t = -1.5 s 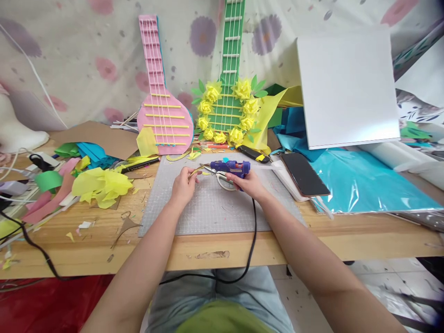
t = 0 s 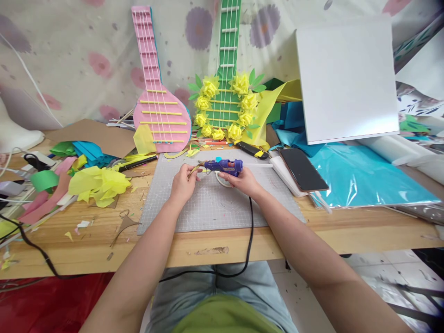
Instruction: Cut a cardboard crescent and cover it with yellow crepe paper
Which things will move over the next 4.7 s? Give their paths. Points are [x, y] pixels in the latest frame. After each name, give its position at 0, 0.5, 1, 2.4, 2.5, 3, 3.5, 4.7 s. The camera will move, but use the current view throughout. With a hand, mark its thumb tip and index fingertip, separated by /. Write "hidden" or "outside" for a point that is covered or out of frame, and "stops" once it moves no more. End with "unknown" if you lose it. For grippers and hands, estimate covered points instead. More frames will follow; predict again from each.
blue hot glue gun: [227, 166] [229, 165] [230, 165] [248, 155] stops
yellow paper-covered crescent: [196, 168] [197, 167] [197, 168] [200, 171] [201, 171] [208, 175] stops
left hand: [197, 171]/[196, 171] [196, 171]/[195, 171] [196, 171]/[195, 171] [199, 168]/[195, 173] [200, 168]/[196, 174] [204, 166]/[205, 176] [210, 171]/[208, 178] [210, 171]/[209, 175]
right hand: [219, 174]/[219, 170] [221, 172]/[222, 170] [222, 171]/[223, 171] [241, 168]/[253, 169] [229, 173]/[240, 173] [214, 168]/[220, 169] [213, 171]/[215, 169] [212, 175]/[215, 180]

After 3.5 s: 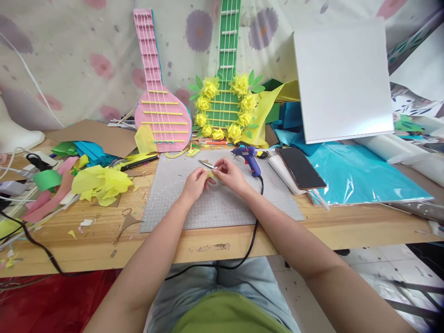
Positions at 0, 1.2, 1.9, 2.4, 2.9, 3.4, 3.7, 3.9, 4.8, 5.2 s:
right hand: [213, 170]/[215, 168] [213, 173]/[216, 179] [214, 173]/[217, 178] [216, 172]/[219, 178] [218, 171]/[219, 177] [223, 167]/[221, 164] [219, 172]/[222, 163] [216, 177]/[217, 166] [214, 171]/[219, 172] [214, 166]/[215, 173]

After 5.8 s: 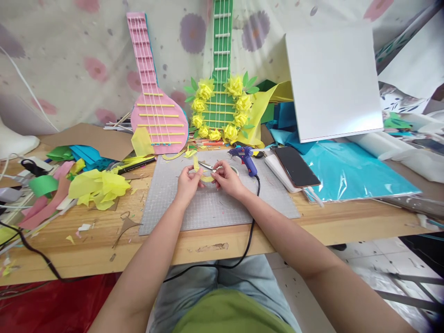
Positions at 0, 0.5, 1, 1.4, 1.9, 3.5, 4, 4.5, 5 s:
yellow paper-covered crescent: [201, 176] [202, 182] [203, 187] stops
white-handled scissors: [212, 168] [212, 168] [212, 168] [212, 168] [212, 168] [215, 167] [215, 169] [215, 170] [222, 170]
brown cardboard sheet: [94, 142] [94, 142] [94, 142] [94, 142] [94, 142] [94, 142] [58, 116] [110, 165] [152, 204]
left hand: [203, 168]/[198, 168] [180, 162]/[183, 173] [188, 166]/[185, 173] [214, 175]/[217, 172] [213, 172]/[214, 173] unknown
right hand: [211, 173]/[215, 170] [212, 179]/[212, 177] [213, 172]/[220, 181] [209, 172]/[217, 181] [209, 170]/[215, 181] [217, 174]/[214, 168] [221, 170]/[216, 169] [220, 173]/[214, 170] [207, 180]/[205, 169]

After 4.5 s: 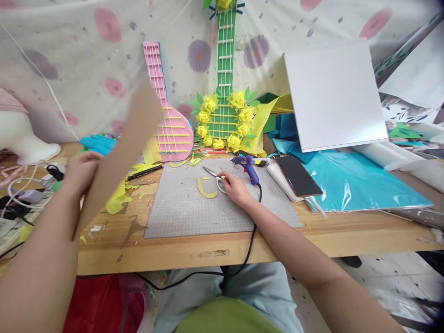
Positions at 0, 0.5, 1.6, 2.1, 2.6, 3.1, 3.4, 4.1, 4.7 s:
brown cardboard sheet: [125, 172] [159, 209] [165, 199] [160, 193] [157, 197] [151, 205] stops
yellow and black utility knife: [257, 161] [257, 161] [257, 161] [257, 161] [257, 161] [257, 161] [257, 153] [257, 133] [179, 173]
right hand: [223, 180]/[217, 177] [210, 186]/[209, 176] [222, 183]/[222, 178] [225, 180]/[224, 177] [226, 171]/[225, 167] [265, 153]/[264, 150] [252, 158]/[252, 157] [267, 128]/[266, 140] [184, 178]/[179, 169]

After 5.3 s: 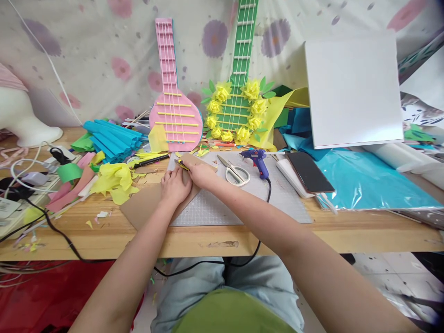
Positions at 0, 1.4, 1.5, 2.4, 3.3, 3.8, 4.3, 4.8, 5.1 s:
yellow and black utility knife: [185, 166] [189, 168] [189, 168] [212, 166] [186, 165] [182, 164] [180, 164] [194, 171] [199, 177]
left hand: [190, 178]/[183, 168] [187, 177]/[182, 170] [187, 177]/[182, 170] [181, 177]/[177, 167] stops
right hand: [189, 169]/[183, 162] [195, 171]/[188, 164] [195, 173]/[189, 165] [223, 174]/[218, 160] [189, 169]/[185, 160] [187, 172]/[183, 161] [186, 173]/[182, 165] [201, 178]/[191, 168] [211, 186]/[199, 174]

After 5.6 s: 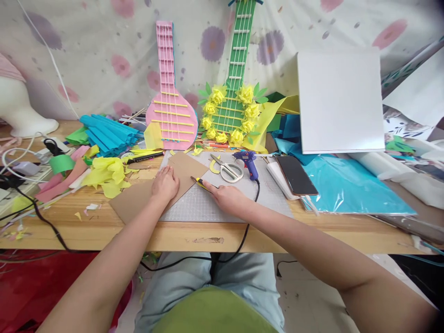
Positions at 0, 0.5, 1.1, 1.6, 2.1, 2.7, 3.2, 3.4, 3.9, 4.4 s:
brown cardboard sheet: [152, 191] [152, 191] [159, 187] [162, 169] [161, 165] [167, 169] [156, 170] [155, 169] [163, 181] [158, 189]
yellow and black utility knife: [202, 183] [213, 190] [217, 159] [211, 177] [211, 177] [211, 177] [211, 177] [205, 166] [220, 146] [189, 161]
left hand: [175, 176]/[173, 169] [177, 175]/[173, 168] [192, 192]/[184, 164] [185, 188]/[185, 149] [191, 183]/[199, 155] [195, 187]/[203, 163] [181, 182]/[187, 159] [177, 182]/[182, 160] [188, 193]/[193, 173] [181, 173]/[178, 166]
right hand: [215, 195]/[204, 181] [223, 199]/[214, 185] [219, 165]/[214, 154] [207, 145]/[199, 152] [210, 147]/[210, 156] [211, 153]/[214, 160] [212, 151]/[208, 161] [200, 174]/[206, 162] [219, 163]/[222, 154] [193, 170]/[192, 159]

